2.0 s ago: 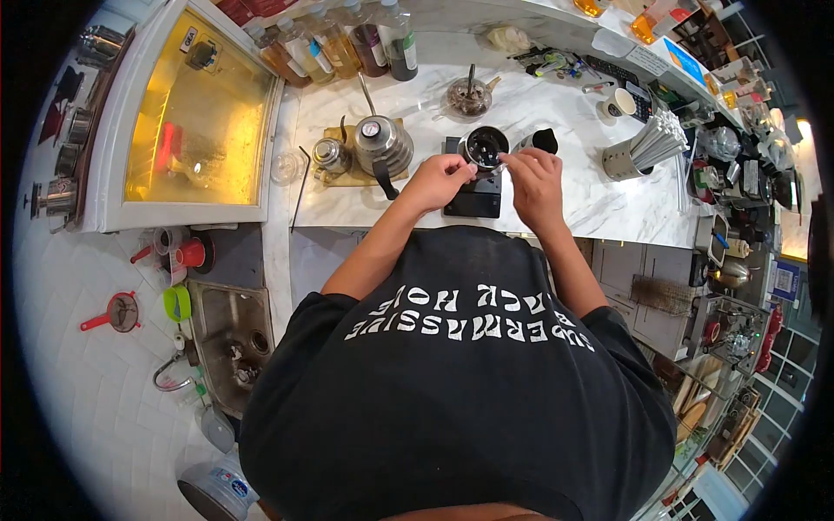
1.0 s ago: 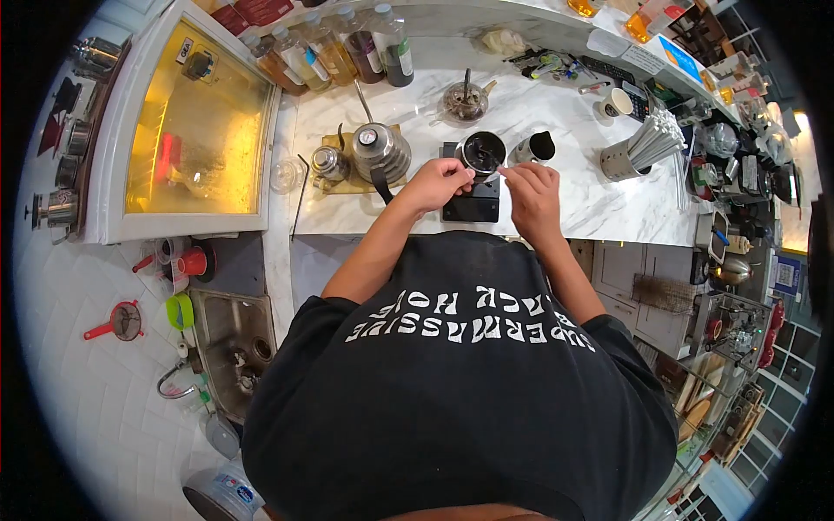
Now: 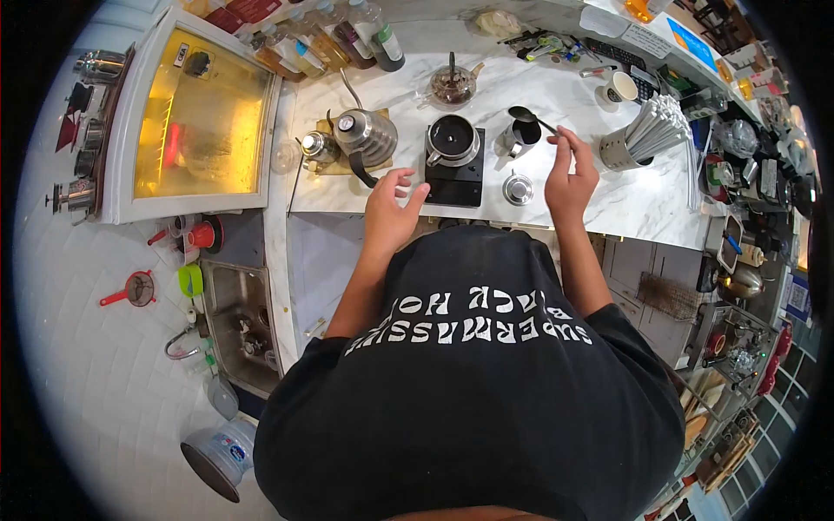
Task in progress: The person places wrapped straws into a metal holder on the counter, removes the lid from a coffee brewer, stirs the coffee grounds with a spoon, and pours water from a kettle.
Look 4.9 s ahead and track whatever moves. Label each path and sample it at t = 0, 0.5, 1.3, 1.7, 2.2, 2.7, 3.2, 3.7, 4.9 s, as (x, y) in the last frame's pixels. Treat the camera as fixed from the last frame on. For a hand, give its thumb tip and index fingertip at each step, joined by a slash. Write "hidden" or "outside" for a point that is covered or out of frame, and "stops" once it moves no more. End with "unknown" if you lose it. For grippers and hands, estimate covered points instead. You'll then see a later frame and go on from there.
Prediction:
steel gooseneck kettle: (364, 135) (364, 135) (364, 135) (363, 136) (363, 167) (420, 225) (520, 240) (528, 223) (533, 225)
black spoon: (532, 119) (535, 136) (539, 130) stops
left hand: (425, 188)/(412, 174) (442, 217)/(432, 202) (371, 243)/(367, 230) (325, 236)/(324, 226) (316, 229)/(318, 220) (363, 201)/(354, 180) (402, 184)/(391, 162) stops
right hand: (556, 142)/(554, 130) (539, 144)/(541, 135) (424, 211)/(419, 195) (348, 177)/(359, 168) (358, 197)/(367, 207) (435, 269)/(456, 264) (534, 277)/(559, 264) (537, 249)/(557, 232) (544, 250)/(564, 229)

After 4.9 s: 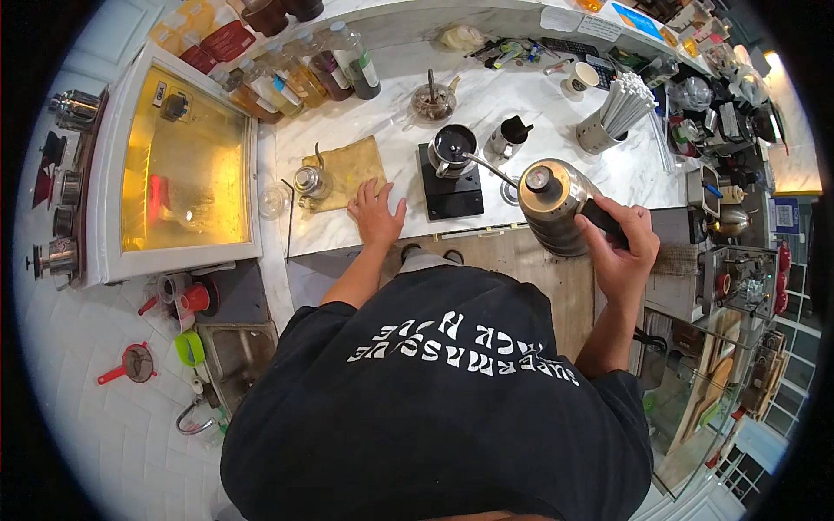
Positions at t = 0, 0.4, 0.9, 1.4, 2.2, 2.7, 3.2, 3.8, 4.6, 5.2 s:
steel gooseneck kettle: (559, 206) (565, 196) (574, 201) (566, 208) (550, 202) (558, 209) (562, 202) (555, 202) (558, 201) (539, 212)
right hand: (580, 221)/(596, 195) (589, 212)/(606, 188) (599, 217)/(618, 191) (588, 220)/(604, 196) (572, 215)/(589, 187) (579, 220)/(596, 193) (585, 215)/(604, 186) (575, 210)/(594, 184) (578, 211)/(597, 188) (586, 223)/(599, 223)

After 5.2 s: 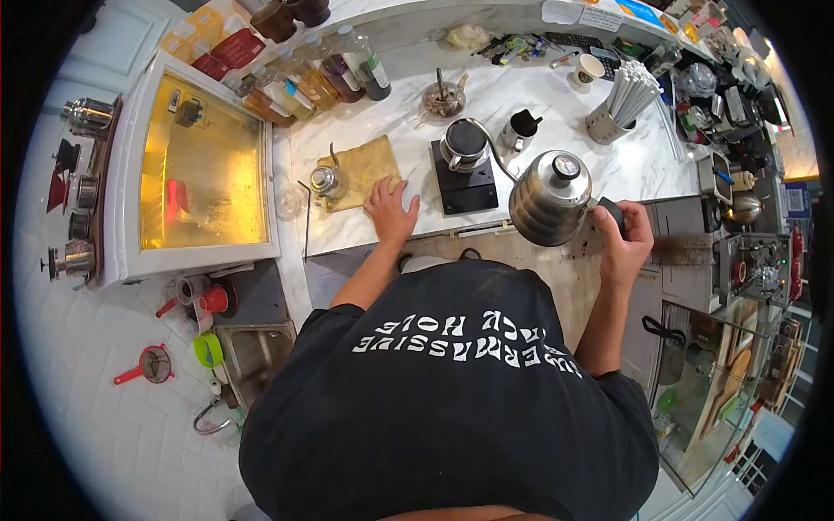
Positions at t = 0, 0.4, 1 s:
steel gooseneck kettle: (550, 198) (488, 226) (376, 183)
left hand: (416, 200)/(405, 183) (378, 228)/(371, 213) (319, 240)/(316, 231)
right hand: (598, 208)/(610, 208) (538, 233)/(543, 253) (401, 188)/(411, 207)

